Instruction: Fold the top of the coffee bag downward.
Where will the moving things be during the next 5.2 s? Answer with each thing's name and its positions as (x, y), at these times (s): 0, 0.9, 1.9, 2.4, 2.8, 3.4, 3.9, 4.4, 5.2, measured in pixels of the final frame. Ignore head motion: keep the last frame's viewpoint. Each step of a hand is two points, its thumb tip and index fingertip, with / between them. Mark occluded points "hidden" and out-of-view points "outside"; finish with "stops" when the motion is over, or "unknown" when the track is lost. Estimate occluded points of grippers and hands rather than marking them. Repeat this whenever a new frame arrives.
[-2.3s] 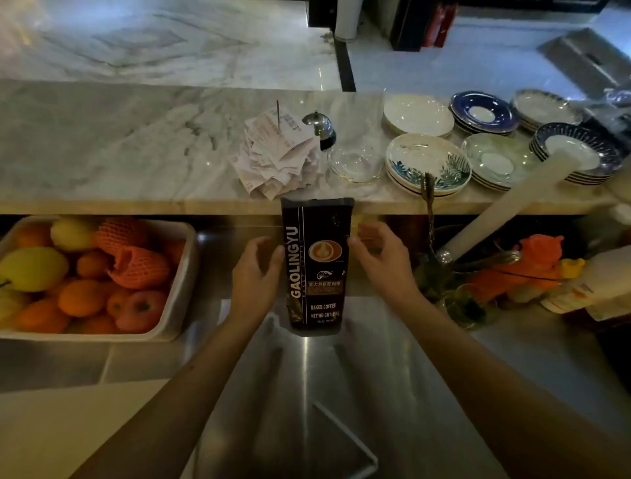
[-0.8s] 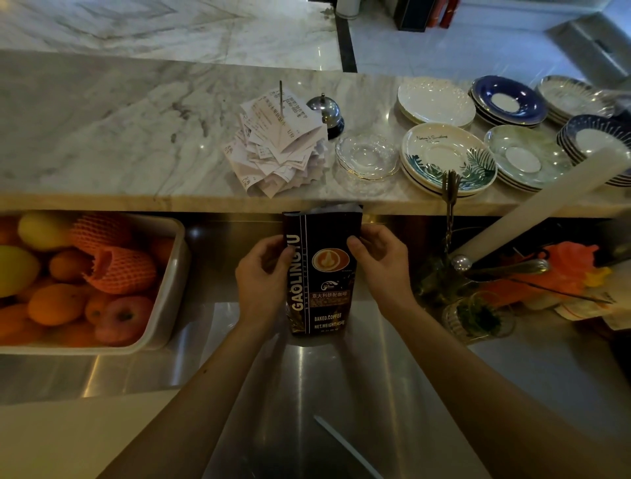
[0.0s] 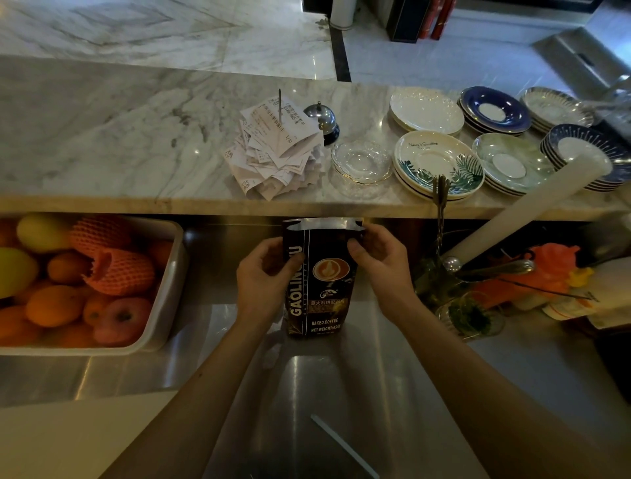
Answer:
black coffee bag: (321, 278) (404, 423) outside outside outside outside outside outside outside
left hand: (300, 257)/(296, 242) (368, 393)/(365, 380) outside outside outside outside/(481, 465) (491, 445)/(475, 461) (469, 458)/(462, 471) (467, 458)/(480, 468)
right hand: (351, 243)/(355, 223) (452, 380)/(476, 371) outside (558, 476)/outside outside (547, 477)/(553, 476) (553, 463)/(544, 456) (560, 459)/(543, 439) (538, 449)/(522, 456)

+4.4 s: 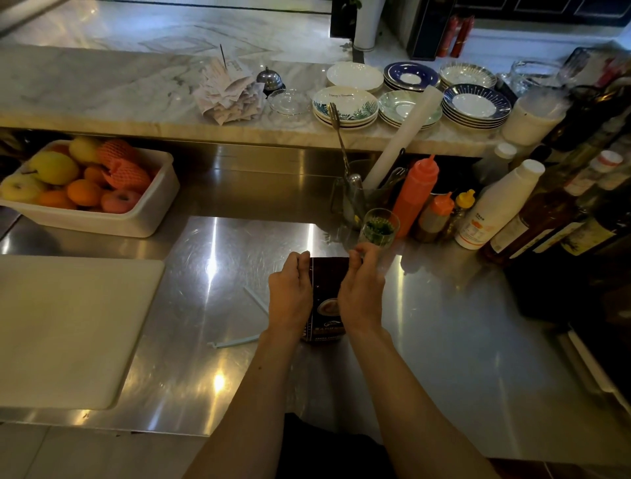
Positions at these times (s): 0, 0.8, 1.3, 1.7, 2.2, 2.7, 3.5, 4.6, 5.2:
black coffee bag: (325, 300) (323, 304) (324, 303) (324, 305) (324, 307) (324, 317) (321, 322) (322, 318) (307, 307)
left hand: (303, 255)/(305, 272) (298, 250)/(310, 261) (308, 264)/(317, 255) (306, 273)/(313, 260) (300, 282)/(312, 270) (309, 285)/(312, 279) (318, 281)/(322, 281) (309, 296)/(311, 294) (288, 291)/(290, 275)
right hand: (355, 251)/(354, 247) (350, 253)/(343, 262) (352, 255)/(345, 257) (348, 274)/(340, 262) (350, 283)/(340, 270) (357, 286)/(342, 281) (328, 278)/(325, 278) (345, 292)/(343, 285) (329, 280)/(328, 273)

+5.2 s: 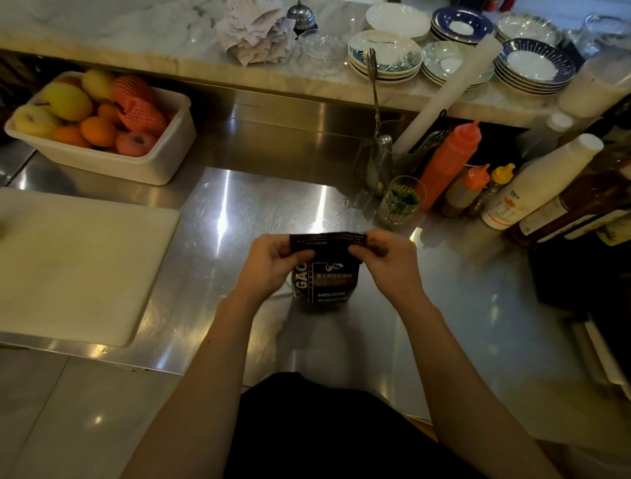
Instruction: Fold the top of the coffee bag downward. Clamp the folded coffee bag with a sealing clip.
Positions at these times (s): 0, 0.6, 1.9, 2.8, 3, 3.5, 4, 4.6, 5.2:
black coffee bag: (325, 271) (206, 243) (248, 248) (291, 270) (293, 275) (290, 271) (291, 272) (290, 271) (281, 280)
light blue sealing clip: (284, 292) (284, 292) (340, 254) (309, 255) (307, 260) (292, 259) (294, 258) (293, 253) (271, 256)
left hand: (306, 253)/(310, 236) (181, 236)/(180, 220) (234, 238)/(238, 226) (272, 259)/(282, 255) (277, 258)/(286, 252) (275, 257)/(285, 248) (281, 258)/(280, 243) (264, 257)/(269, 247) (266, 254)/(266, 249)
right hand: (351, 245)/(350, 238) (279, 276)/(284, 259) (345, 275)/(347, 276) (338, 261)/(338, 256) (332, 262)/(334, 259) (318, 255)/(323, 236) (314, 255)/(311, 245) (317, 250)/(311, 242) (267, 255)/(269, 246)

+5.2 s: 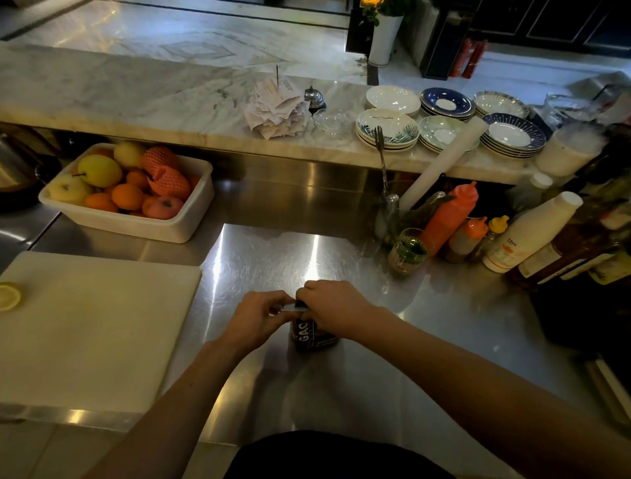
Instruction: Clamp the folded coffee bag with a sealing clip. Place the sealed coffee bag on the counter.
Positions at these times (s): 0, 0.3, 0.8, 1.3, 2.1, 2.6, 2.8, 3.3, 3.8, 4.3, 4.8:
black coffee bag: (314, 335) (310, 332) (317, 325) (317, 323) (306, 317) (221, 304) (156, 345) outside hidden hidden hidden
light blue sealing clip: (295, 309) (291, 307) (311, 305) (320, 302) (300, 294) (207, 279) (127, 325) outside hidden hidden hidden
left hand: (298, 310)/(297, 305) (295, 308)/(293, 304) (292, 304)/(288, 301) (313, 303)/(313, 294) (279, 302)/(278, 297) (179, 299)/(172, 288) (97, 364)/(81, 353) unknown
right hand: (300, 312)/(300, 302) (307, 309)/(298, 296) (333, 303)/(331, 297) (335, 302)/(329, 298) (337, 292)/(331, 284) (253, 270)/(247, 253) (178, 299)/(166, 285) outside unknown

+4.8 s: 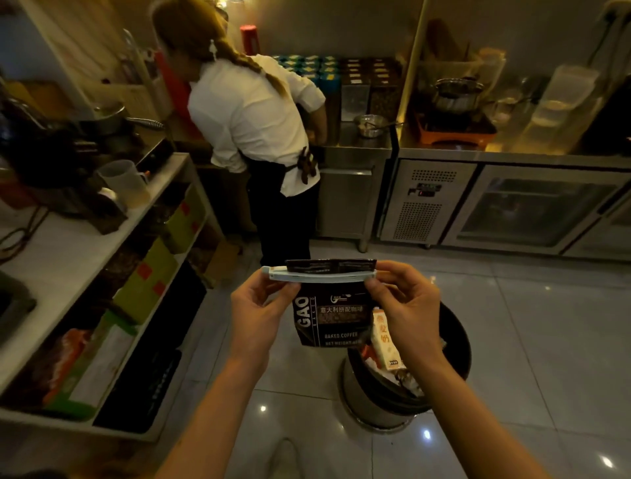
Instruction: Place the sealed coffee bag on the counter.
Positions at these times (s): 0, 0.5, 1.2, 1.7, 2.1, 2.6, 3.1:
black coffee bag: (332, 308) (276, 222) (307, 168) (314, 147) (274, 131) (187, 119) (209, 92)
light blue sealing clip: (320, 277) (271, 199) (307, 150) (313, 133) (272, 121) (187, 110) (208, 84)
left hand: (294, 279)/(293, 266) (254, 207)/(253, 194) (294, 151)/(289, 137) (300, 134)/(295, 124) (263, 126)/(259, 122) (172, 107)/(170, 101) (198, 84)/(194, 79)
right hand: (366, 278)/(369, 264) (308, 204)/(308, 191) (335, 156)/(338, 145) (337, 138)/(339, 128) (294, 116)/(301, 118) (208, 117)/(209, 109) (227, 90)/(227, 80)

